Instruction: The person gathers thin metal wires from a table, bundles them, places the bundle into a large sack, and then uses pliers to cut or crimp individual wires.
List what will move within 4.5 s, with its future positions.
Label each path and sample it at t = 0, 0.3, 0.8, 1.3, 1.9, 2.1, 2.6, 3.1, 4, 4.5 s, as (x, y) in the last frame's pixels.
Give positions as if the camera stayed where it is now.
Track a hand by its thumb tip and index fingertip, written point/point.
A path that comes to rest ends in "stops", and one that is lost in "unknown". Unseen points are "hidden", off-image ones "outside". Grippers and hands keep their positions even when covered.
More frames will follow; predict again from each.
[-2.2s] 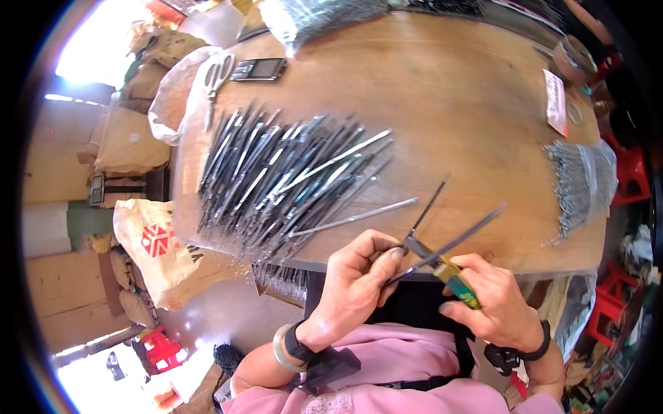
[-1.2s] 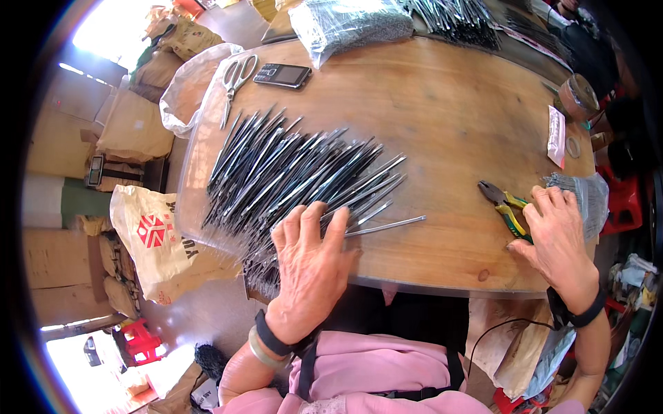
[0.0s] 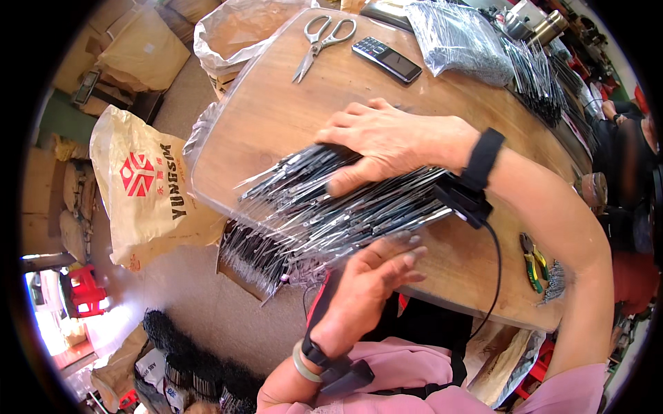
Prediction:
bundle of metal ribs with thin wire tips: (342, 202) (349, 206) (316, 251) (363, 297) (469, 184) (437, 183) (451, 213) (442, 196) (364, 276) (402, 327)
left hand: (410, 256)/(416, 238) (393, 257)/(403, 247) (386, 276)/(377, 243) (458, 363)/(433, 324) (475, 275)/(442, 132) (455, 283)/(403, 148) (471, 300)/(424, 164) (454, 265)/(438, 175) (331, 291)/(394, 252) (356, 343)/(433, 324)
right hand: (332, 195)/(325, 138) (416, 240)/(374, 165) (375, 283)/(368, 225) (390, 391)/(419, 286) (434, 249)/(486, 155) (417, 250)/(489, 152) (423, 272)/(489, 178) (417, 264)/(480, 182) (390, 349)/(432, 249) (467, 243)/(451, 239)

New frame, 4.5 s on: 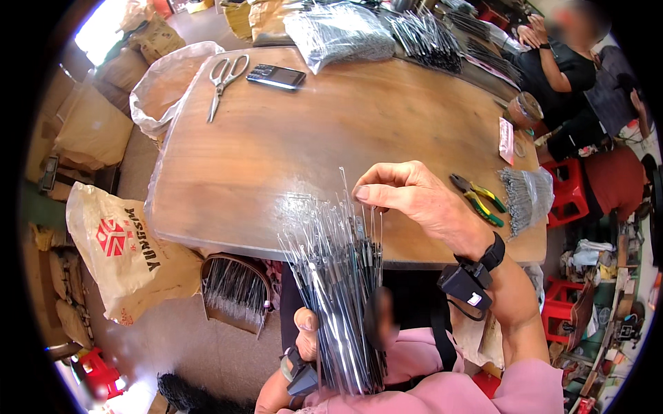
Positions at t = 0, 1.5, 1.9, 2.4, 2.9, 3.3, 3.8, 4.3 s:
bundle of metal ribs with thin wire tips: (340, 295) (348, 302) (345, 298) (342, 299) (352, 295) (357, 296) (350, 293) (338, 290)
small handful of hinged metal ribs: (360, 212) (433, 115) (464, 228) (465, 121) (441, 248) (432, 215) (500, 123) (522, 214)
left hand: (300, 320)/(379, 287) (311, 317)/(387, 291) (309, 314)/(384, 288) (303, 309)/(383, 287) (324, 322)/(398, 295) (328, 325)/(402, 294) (322, 318)/(399, 294) (309, 303)/(378, 278)
right hand: (362, 194)/(356, 199) (470, 36)/(461, 43) (396, 162)/(391, 163) (505, 39)/(483, 41) (376, 196)/(384, 214) (389, 130)/(392, 149) (514, 16)/(503, 23) (485, 154)/(494, 175)

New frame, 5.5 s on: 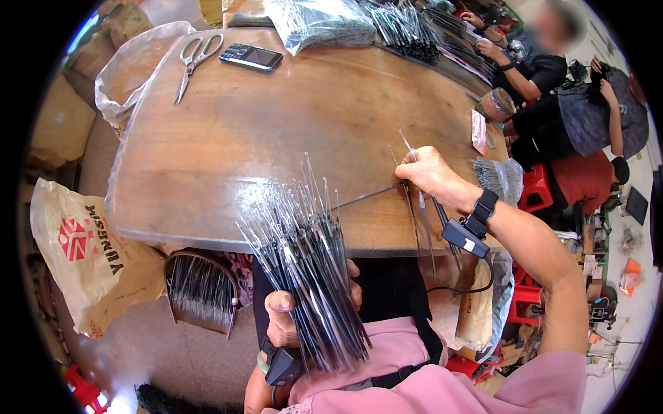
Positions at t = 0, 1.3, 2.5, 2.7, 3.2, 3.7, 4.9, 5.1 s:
bundle of metal ribs with thin wire tips: (311, 279) (329, 275) (352, 279) (354, 277) (350, 277) (324, 264) (307, 236) (402, 233)
small handful of hinged metal ribs: (423, 207) (374, 242) hidden hidden hidden hidden hidden hidden
single hinged metal rib: hidden hidden (334, 206) (333, 177) (357, 113) hidden hidden hidden
left hand: (286, 299)/(350, 267) (291, 299)/(362, 261) (329, 317)/(383, 282) (332, 315)/(383, 280) (334, 316)/(385, 276) (312, 302)/(376, 263) (349, 278)/(331, 231) (421, 294)/(354, 199)
right hand: (401, 174)/(409, 181) (335, 180)/(342, 186) (330, 178)/(324, 185) (336, 128)/(328, 137) outside/(374, 5) (468, 47)/(449, 62) (351, 348)/(352, 219) (386, 342)/(364, 227)

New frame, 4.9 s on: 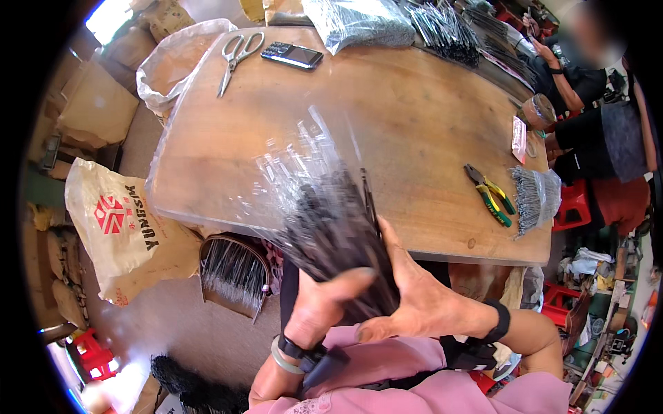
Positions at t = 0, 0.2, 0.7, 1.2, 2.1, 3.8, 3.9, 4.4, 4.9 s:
bundle of metal ribs with thin wire tips: (334, 230) (428, 239) (463, 190) (490, 185) (191, 288) (240, 280) stops
left hand: (369, 274)/(358, 228) (436, 298)/(381, 198) (463, 229)/(444, 149) (479, 227)/(460, 158) (225, 282)/(215, 262) (259, 276)/(261, 272) (260, 275)/(262, 272) (283, 287)/(283, 284) (279, 281)/(280, 277)
right hand: (360, 343)/(380, 217) (392, 341)/(389, 226) (415, 240)/(415, 209) (428, 252)/(428, 217) (251, 300)/(213, 250) (257, 265)/(237, 270) stops

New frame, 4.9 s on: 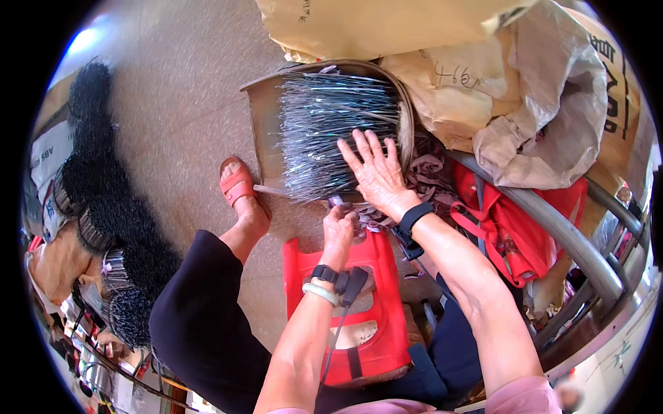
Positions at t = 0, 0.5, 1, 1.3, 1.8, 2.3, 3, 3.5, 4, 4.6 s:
left hand: (354, 213)/(354, 204) (357, 213)/(356, 186) (112, 365)/(91, 339) (196, 383)/(180, 363) (220, 382)/(220, 375) (182, 375)/(188, 364) outside outside outside (400, 368)/(413, 360)
right hand: (366, 175)/(342, 140) (380, 280)/(392, 245) (420, 384)/(425, 374) (414, 377)/(418, 362) (433, 355)/(439, 337) outside/(403, 400) outside/(377, 411) outside outside/(397, 411) (381, 361)/(370, 351)

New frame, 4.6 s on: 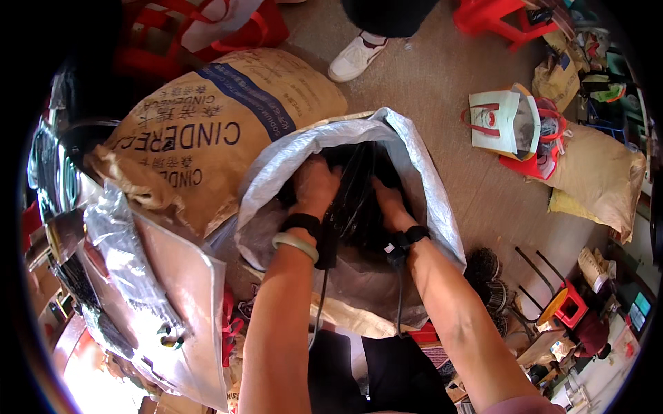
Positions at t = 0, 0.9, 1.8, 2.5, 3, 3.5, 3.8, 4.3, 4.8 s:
bundle of dark metal ribs: (354, 197) (353, 211) (366, 228) (441, 286) (337, 410) (148, 396) (135, 352) (136, 344) (136, 344)
left hand: (338, 172)/(311, 151) (356, 181)/(334, 156) (379, 226)/(348, 208) (441, 350)/(387, 290) outside/(264, 409) outside/(142, 384) (139, 364)/(121, 337) (142, 360)/(114, 337) (337, 292)/(319, 248)
right hand: (366, 178)/(372, 188) (363, 175)/(360, 177) (379, 206)/(388, 191) (460, 311)/(426, 306) outside/(335, 403) outside/(154, 395) (139, 365)/(143, 357) (171, 385)/(189, 384) (376, 227)/(368, 225)

